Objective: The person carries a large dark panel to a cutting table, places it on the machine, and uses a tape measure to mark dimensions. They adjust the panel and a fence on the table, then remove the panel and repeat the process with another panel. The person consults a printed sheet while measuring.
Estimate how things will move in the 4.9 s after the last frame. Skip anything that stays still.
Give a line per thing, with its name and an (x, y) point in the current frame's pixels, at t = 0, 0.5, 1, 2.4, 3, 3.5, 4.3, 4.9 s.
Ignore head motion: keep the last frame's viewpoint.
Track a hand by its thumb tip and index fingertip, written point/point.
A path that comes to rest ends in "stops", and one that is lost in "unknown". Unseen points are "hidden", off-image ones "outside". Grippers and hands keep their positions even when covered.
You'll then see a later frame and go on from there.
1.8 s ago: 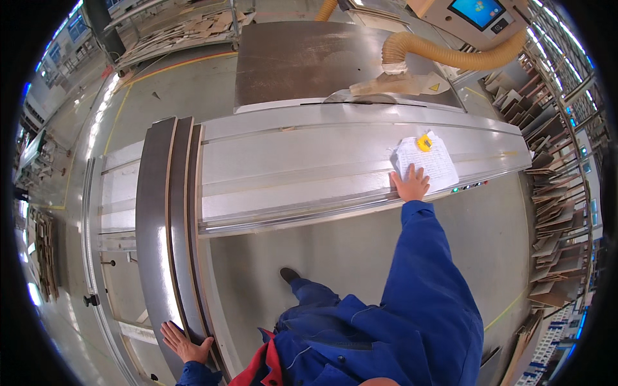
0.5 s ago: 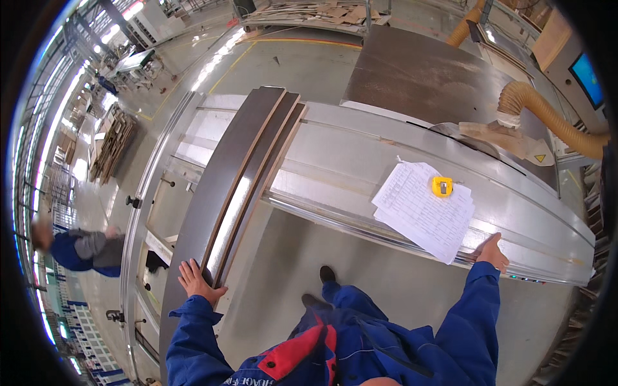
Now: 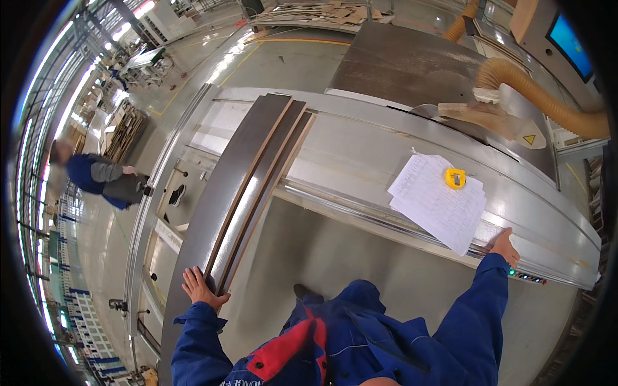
yellow tape measure: (455, 179) (455, 179) (455, 179) (455, 179) (402, 161) (317, 221) (275, 246) (301, 258)
long dark wood panel: (207, 222) (198, 241) (200, 238) (217, 244) (220, 214) (174, 285) stops
stack of long dark wood panels: (235, 229) (225, 250) (227, 246) (239, 254) (254, 211) (234, 221) stops
sliding saw table with fence: (362, 164) (356, 158) (361, 157) (345, 150) (351, 125) (304, 146) stops
left hand: (227, 297)/(192, 267) (226, 300)/(192, 271) (225, 301)/(191, 270) (230, 303)/(203, 274) (251, 242)/(225, 212) (265, 219)/(275, 217) (211, 221)/(213, 220) (194, 200)/(195, 201)
right hand: (510, 227)/(519, 262) (510, 227)/(518, 257) (511, 226)/(520, 257) (416, 201)/(439, 177) (377, 173)/(394, 144) (294, 213)/(288, 207) (238, 216)/(240, 222) (260, 229)/(265, 231)

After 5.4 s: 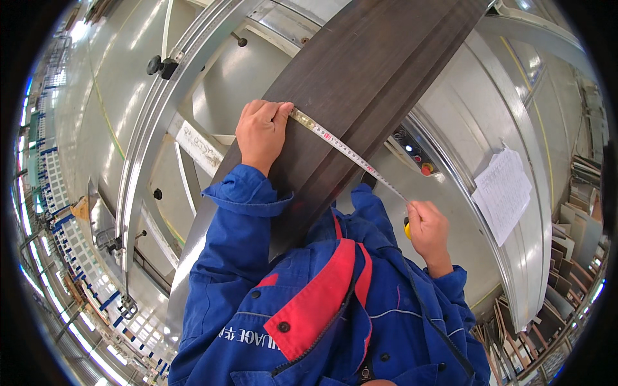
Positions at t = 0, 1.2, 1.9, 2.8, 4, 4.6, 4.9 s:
yellow tape measure: (409, 229) (487, 143) hidden hidden hidden hidden hidden
fence stop with black knob: (161, 67) (161, 67) (161, 67) (154, 69) (131, 164) (128, 172) (127, 171)
left hand: (290, 105)/(284, 107) (259, 208)/(234, 201) (167, 217)/(149, 214) (150, 168)/(131, 166) (142, 163)/(131, 162) (143, 163)/(131, 161) (143, 162)/(125, 161)
right hand: (411, 207)/(410, 206) (487, 120)/(491, 116) (285, 16)/(298, 2) (154, 61)/(156, 67) (140, 158)/(140, 138) (134, 175)/(126, 164) (130, 177)/(123, 157)

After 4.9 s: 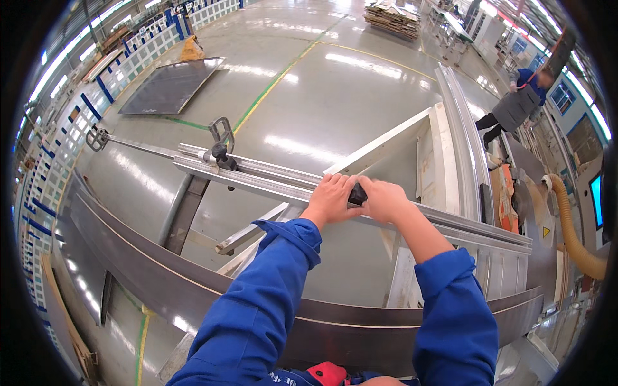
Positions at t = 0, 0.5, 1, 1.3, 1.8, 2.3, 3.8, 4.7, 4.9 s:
long dark wood panel: (304, 343) (304, 343) (304, 343) (373, 329) (409, 312) (383, 322) (284, 237) (304, 221) (300, 221)
fence stop with black knob: (357, 194) (369, 198) stops
left hand: (360, 207)/(352, 177) (278, 351)/(297, 304) (227, 339)/(251, 304) (253, 323)/(265, 285) (322, 298)/(302, 281) (326, 316)/(305, 297) (238, 287)/(261, 246) (262, 249)/(282, 212) (265, 244)/(277, 213)
right hand: (355, 202)/(372, 187) (363, 184)/(377, 182) (336, 279)/(350, 245) (405, 333)/(430, 318) (432, 354)/(422, 347) (422, 366)/(414, 359) (442, 319)/(445, 277) (437, 287)/(435, 249) (436, 282)/(434, 250)

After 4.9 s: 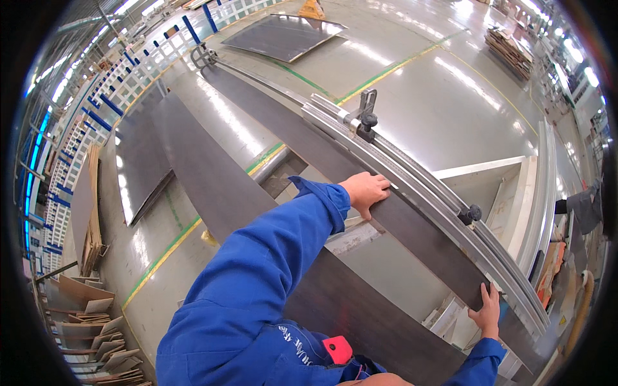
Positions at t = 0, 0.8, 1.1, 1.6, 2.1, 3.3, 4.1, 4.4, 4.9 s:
long dark wood panel: (381, 207) (439, 225) (439, 225) (439, 225) (439, 225) (437, 220) (438, 229) (444, 235) (450, 236)
stack of long dark wood panels: (323, 285) (323, 285) (407, 342) (420, 336) (398, 332) (419, 346) (418, 350) (424, 351) (430, 351)
left hand: (366, 216)/(389, 193) (385, 292)/(397, 270) (392, 297)/(381, 279) (419, 311)/(415, 295) (397, 296)/(385, 280) (445, 240)/(432, 244) (446, 240)/(428, 244) (443, 239)/(427, 249) (446, 239)/(431, 245)
right hand: (472, 313)/(485, 284) (437, 378)/outside (435, 385)/(423, 379) (407, 366)/(388, 358) (426, 381)/(421, 375) (413, 379)/(414, 375) (415, 380)/(410, 375) (418, 381)/(415, 376) (422, 380)/(416, 377)

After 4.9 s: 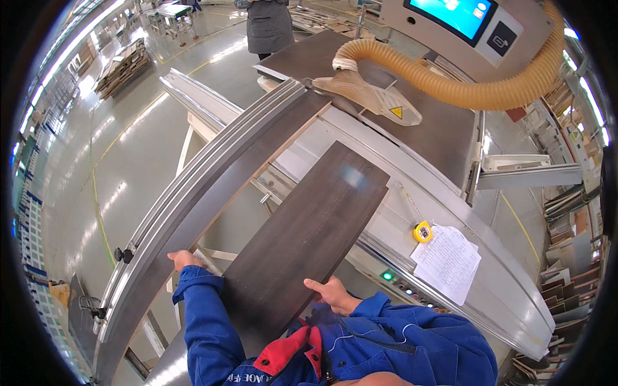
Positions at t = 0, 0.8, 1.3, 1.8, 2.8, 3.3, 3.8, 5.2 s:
yellow tape measure: (422, 232) (422, 232) (422, 232) (422, 232) (414, 231) (429, 209) (359, 276) (115, 335)
stack of long dark wood panels: (270, 270) (263, 272) (261, 266) (270, 247) (256, 265) (239, 303) stops
left hand: (169, 251)/(185, 257) (269, 324)/(263, 301) (272, 314)/(270, 292) (300, 265)/(301, 237) (292, 284)/(272, 257) (290, 278)/(270, 256) (331, 272)/(326, 267) (164, 347)/(150, 347)
right hand: (306, 279)/(308, 281) (294, 284)/(295, 288) (480, 289)/(484, 298) (468, 302)/(471, 316) (409, 233)/(423, 219) (428, 197)/(430, 190) (351, 265)/(336, 261) (114, 329)/(119, 329)

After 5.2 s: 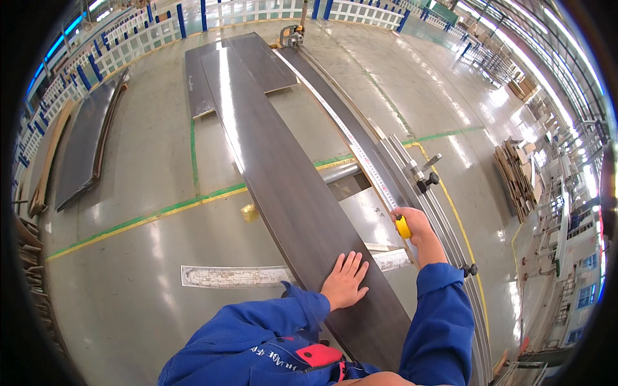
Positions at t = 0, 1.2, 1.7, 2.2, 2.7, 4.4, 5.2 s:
yellow tape measure: (403, 227) (403, 229) (453, 356) outside outside outside outside
stack of long dark wood panels: (304, 217) (304, 217) (304, 217) (304, 217) (304, 217) (304, 217) outside
left hand: (367, 288)/(367, 262) (357, 294)/(358, 267) (344, 282)/(347, 257) (391, 356)/(396, 336) (389, 366)/(397, 348) (401, 309)/(400, 310) outside
right hand: (396, 210)/(392, 215) (396, 216)/(396, 220) (451, 338)/(450, 339) outside outside outside outside

